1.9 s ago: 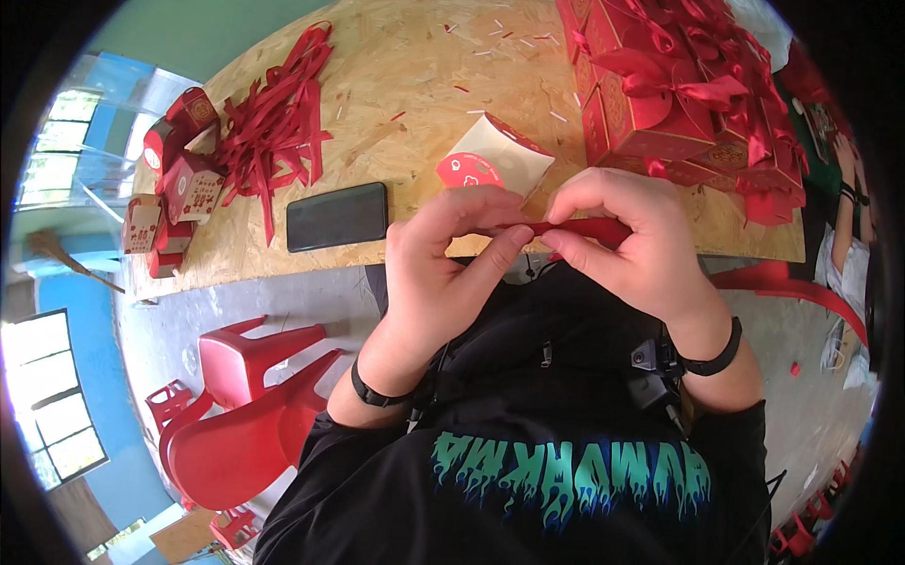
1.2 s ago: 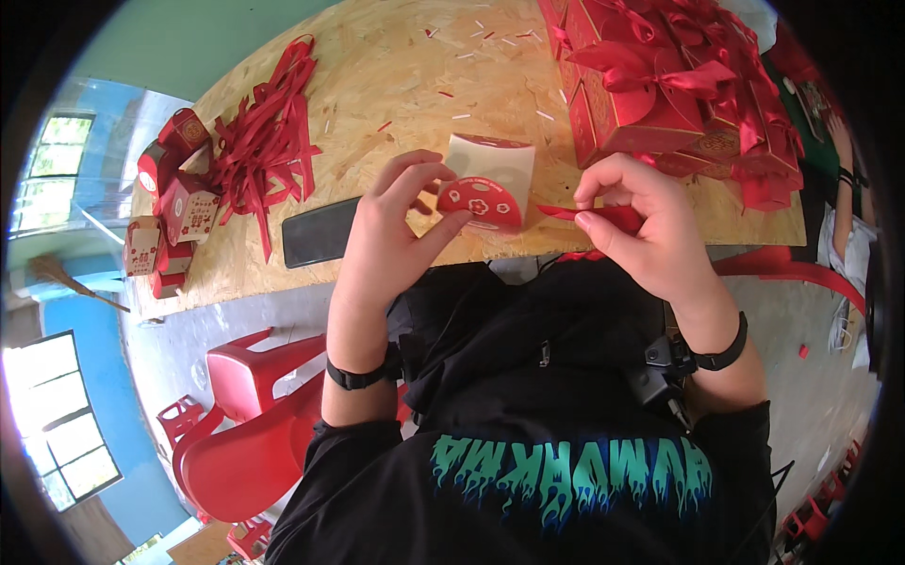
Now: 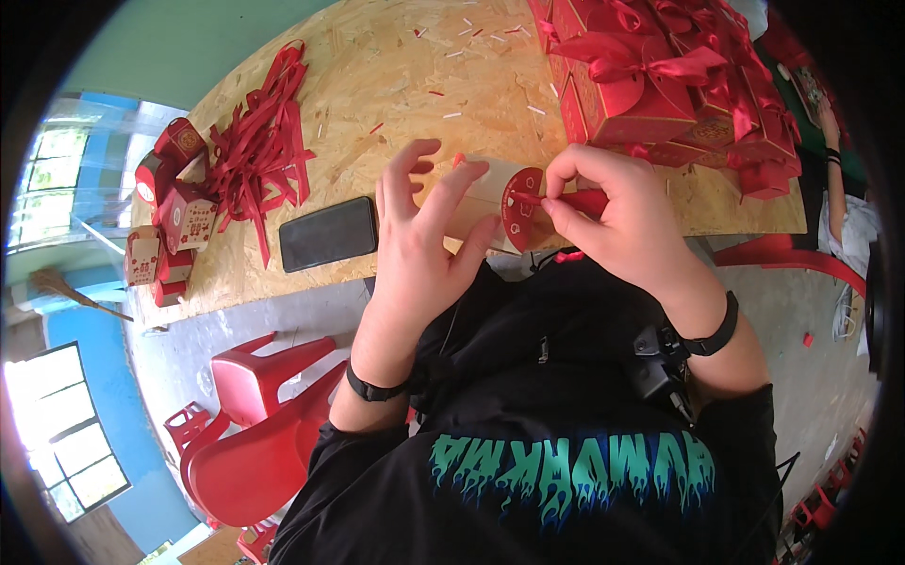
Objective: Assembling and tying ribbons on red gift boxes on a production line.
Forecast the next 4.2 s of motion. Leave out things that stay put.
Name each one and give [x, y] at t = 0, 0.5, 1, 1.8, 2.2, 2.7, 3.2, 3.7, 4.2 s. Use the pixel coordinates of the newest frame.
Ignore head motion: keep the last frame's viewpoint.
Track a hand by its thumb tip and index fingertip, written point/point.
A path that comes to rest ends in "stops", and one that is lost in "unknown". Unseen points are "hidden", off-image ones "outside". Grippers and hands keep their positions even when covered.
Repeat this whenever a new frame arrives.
small red and cream gift box: [498, 205] [503, 209] [506, 211] [483, 209] [477, 214] [487, 210] [486, 218] [493, 216] [482, 210]
red satin ribbon: [583, 205] [564, 202] [557, 203] [467, 179] [464, 177] [493, 187] [498, 188] [494, 190] [484, 185]
left hand: [483, 220]/[470, 162] [480, 195]/[492, 177] [477, 183]/[486, 175] [404, 150]/[438, 148] [440, 174]/[448, 144] [427, 201]/[438, 143] [448, 201]/[448, 147] [422, 172]/[434, 174] [378, 177]/[396, 172]
right hand: [556, 205]/[559, 193] [527, 207]/[537, 191] [526, 220]/[536, 205] [496, 205]/[509, 182] [494, 196]/[498, 183] [493, 194]/[494, 178] [485, 192]/[488, 170] [480, 203]/[486, 177] [542, 191]/[559, 162]

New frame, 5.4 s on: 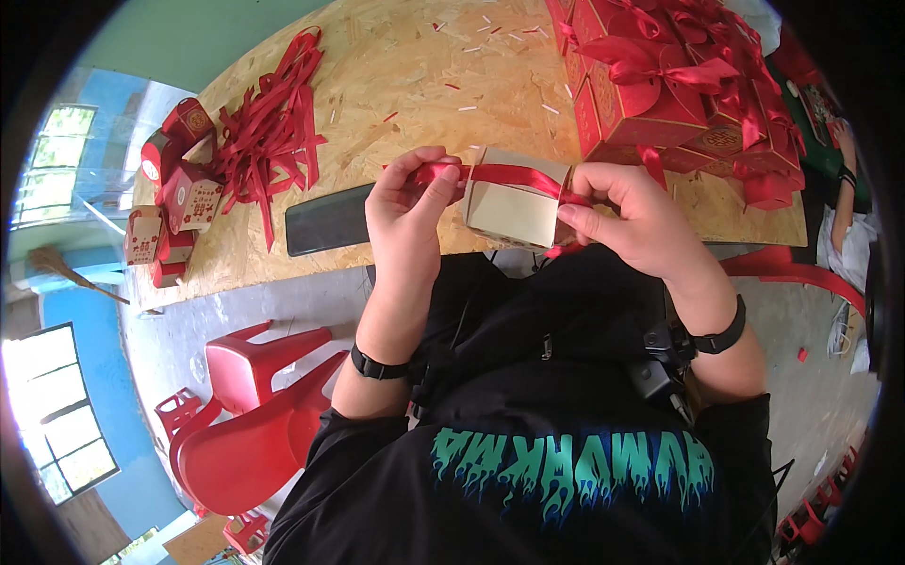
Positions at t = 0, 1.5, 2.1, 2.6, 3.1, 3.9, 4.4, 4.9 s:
small red and cream gift box: [515, 201] [517, 203] [518, 201] [531, 213] [526, 218] stops
red satin ribbon: [512, 175] [514, 183] [521, 181] [559, 203] [544, 197] [522, 161] [524, 176] [524, 171]
left hand: [445, 170]/[436, 150] [433, 170]/[431, 133] [465, 145]/[503, 117] [545, 156]/[522, 65] [547, 213]/[551, 177] [507, 128]/[502, 125] [499, 148]/[451, 78] [527, 213]/[507, 190]
right hand: [559, 212]/[583, 220] [640, 223]/[624, 210] [594, 222]/[582, 208] [585, 220]/[573, 207] [554, 183]/[559, 165] [557, 179]/[554, 140] [545, 187]/[543, 163] [551, 176]/[542, 160]

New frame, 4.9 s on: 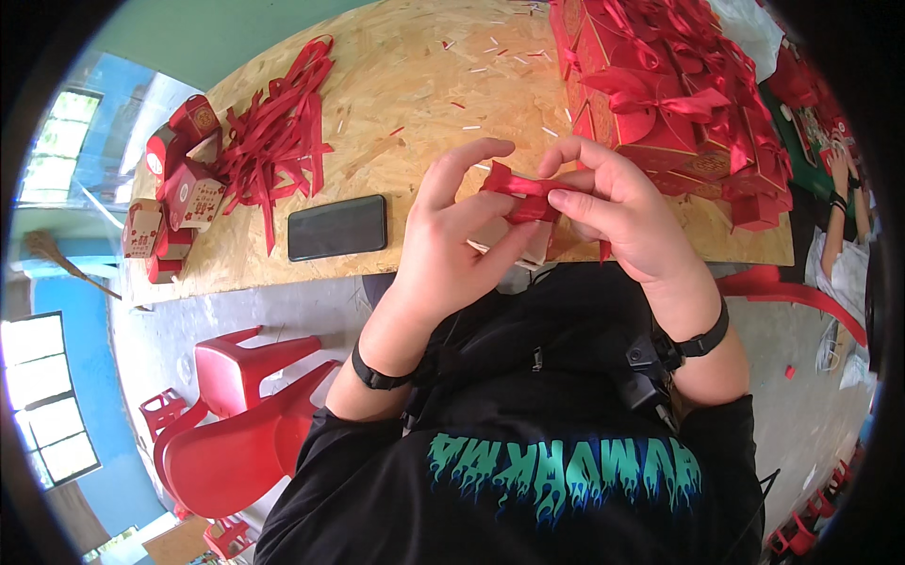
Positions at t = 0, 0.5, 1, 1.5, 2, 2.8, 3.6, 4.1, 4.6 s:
small red and cream gift box: [520, 230] [516, 223] [507, 216] [517, 219] [508, 208] [517, 221] [519, 222] [529, 225] [521, 225]
red satin ribbon: [523, 191] [515, 196] [507, 206] [516, 207] [511, 199] [517, 207] [528, 225] [538, 222] [524, 225]
left hand: [524, 230]/[507, 208] [453, 170]/[467, 182] [417, 187]/[410, 186] [438, 198]/[434, 182] [475, 191]/[464, 186] [508, 208]/[477, 196] [523, 237]/[510, 217] [518, 227]/[526, 217] [490, 235]/[496, 229]
right hand: [548, 196]/[541, 181] [560, 217]/[572, 209] [582, 241]/[586, 240] [591, 200]/[569, 247] [549, 231]/[572, 250] [549, 218]/[519, 205] [539, 227]/[542, 217] [542, 230]/[553, 218] [542, 236]/[571, 236]

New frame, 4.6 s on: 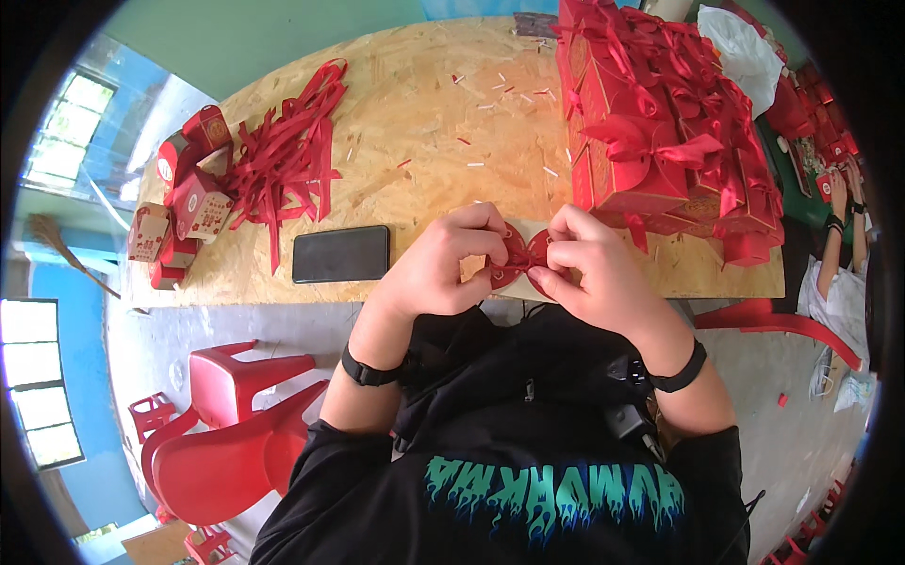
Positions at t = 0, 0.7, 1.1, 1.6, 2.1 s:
red satin ribbon: [522, 263] [524, 255] [528, 255] [526, 253] [514, 233]
left hand: [489, 271]/[495, 265] [510, 248]/[487, 256] [510, 253]/[487, 259] [512, 250]/[483, 259] [494, 233]/[475, 249]

